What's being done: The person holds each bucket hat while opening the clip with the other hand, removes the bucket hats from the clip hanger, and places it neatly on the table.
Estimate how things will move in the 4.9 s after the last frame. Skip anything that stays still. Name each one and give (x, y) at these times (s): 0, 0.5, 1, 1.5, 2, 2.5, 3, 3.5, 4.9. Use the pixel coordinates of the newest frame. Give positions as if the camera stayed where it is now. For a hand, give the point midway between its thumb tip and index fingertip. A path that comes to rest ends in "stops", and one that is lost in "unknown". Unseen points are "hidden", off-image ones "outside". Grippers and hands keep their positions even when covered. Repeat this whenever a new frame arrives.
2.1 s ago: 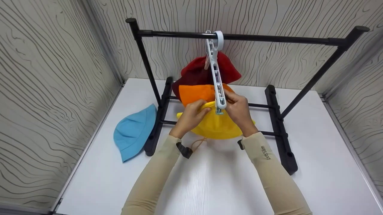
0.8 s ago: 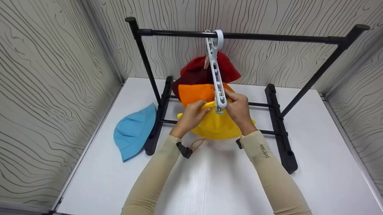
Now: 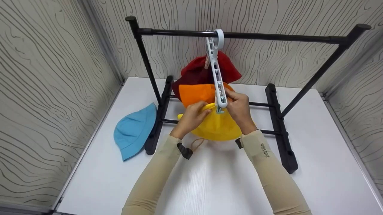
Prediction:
yellow bucket hat: (217, 125) (216, 126) (217, 127) (217, 128) (216, 129) (216, 130) (215, 132) (212, 134) (196, 138)
left hand: (216, 114) (216, 116) (216, 117) (215, 118) (214, 119) (213, 122) (211, 124) (209, 126) (194, 128)
right hand: (224, 95) (224, 96) (224, 97) (222, 98) (223, 97) (225, 97) (227, 97) (227, 100) (234, 107)

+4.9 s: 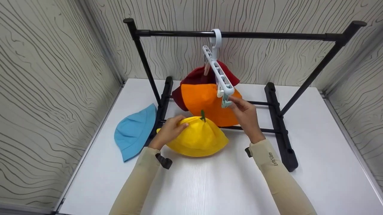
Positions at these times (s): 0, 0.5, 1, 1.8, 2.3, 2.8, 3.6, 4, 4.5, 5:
yellow bucket hat: (196, 137) (190, 137) (186, 137) (183, 135) (181, 134) (180, 133) (180, 134) (180, 135) (180, 136) (180, 138)
left hand: (194, 128) (189, 129) (184, 129) (179, 126) (175, 125) (174, 124) (172, 124) (172, 124) (170, 124) (168, 126)
right hand: (233, 106) (235, 105) (236, 106) (237, 107) (238, 108) (238, 108) (238, 110) stops

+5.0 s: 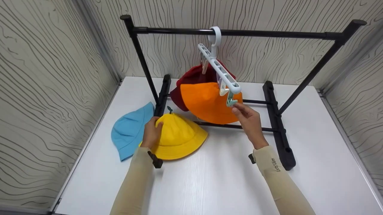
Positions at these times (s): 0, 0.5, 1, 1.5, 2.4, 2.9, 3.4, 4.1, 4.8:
yellow bucket hat: (178, 137) (179, 139) (179, 139) (185, 145) stops
left hand: (166, 125) (167, 127) (167, 127) (168, 125) (179, 114) (187, 106) (195, 98) (206, 89) (217, 83)
right hand: (237, 111) (237, 112) (237, 113) (237, 113) (241, 111) (245, 107) (248, 103) (246, 99) (243, 96)

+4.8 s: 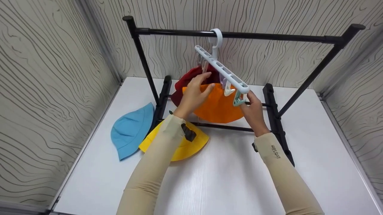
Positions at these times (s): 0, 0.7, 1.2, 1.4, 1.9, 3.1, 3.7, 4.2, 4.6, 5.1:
orange bucket hat: (215, 105) (215, 105) (215, 105) (217, 106) (217, 107) (217, 109) (217, 110) (217, 111) (218, 113) (218, 115)
left hand: (217, 84) (224, 84) (226, 83) (227, 83) (228, 84) (227, 82) (226, 82) (224, 82) stops
right hand: (243, 98) (238, 95) (234, 91) (234, 91) (234, 92) (235, 96) (235, 97) stops

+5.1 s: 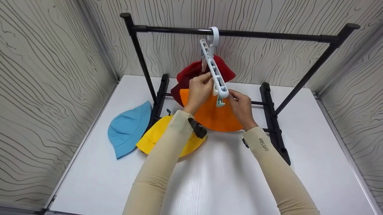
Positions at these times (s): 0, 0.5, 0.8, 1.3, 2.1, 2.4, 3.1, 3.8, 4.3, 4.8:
orange bucket hat: (215, 112) (215, 115) (215, 117) (215, 119) (214, 122) (215, 122) (215, 126) (220, 126) stops
left hand: (219, 80) (219, 81) (219, 82) (221, 82) (223, 83) (221, 85) (209, 92) (202, 97) (198, 100) (196, 103)
right hand: (230, 97) (230, 100) (230, 104) (230, 108) (229, 111) (229, 111) (231, 114) (233, 116) (235, 117) (238, 119)

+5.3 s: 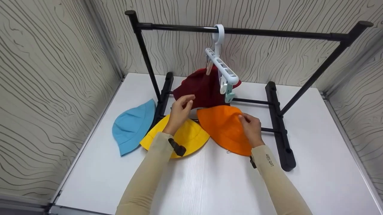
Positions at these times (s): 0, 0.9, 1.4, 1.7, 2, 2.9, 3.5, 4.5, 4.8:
left hand: (199, 104) (197, 106) (195, 107) (195, 107) (194, 107) (193, 104) (192, 99) (196, 83) (200, 78)
right hand: (244, 119) (249, 122) (252, 122) (253, 123) (253, 124) (254, 123) (253, 116) (241, 99) (238, 94)

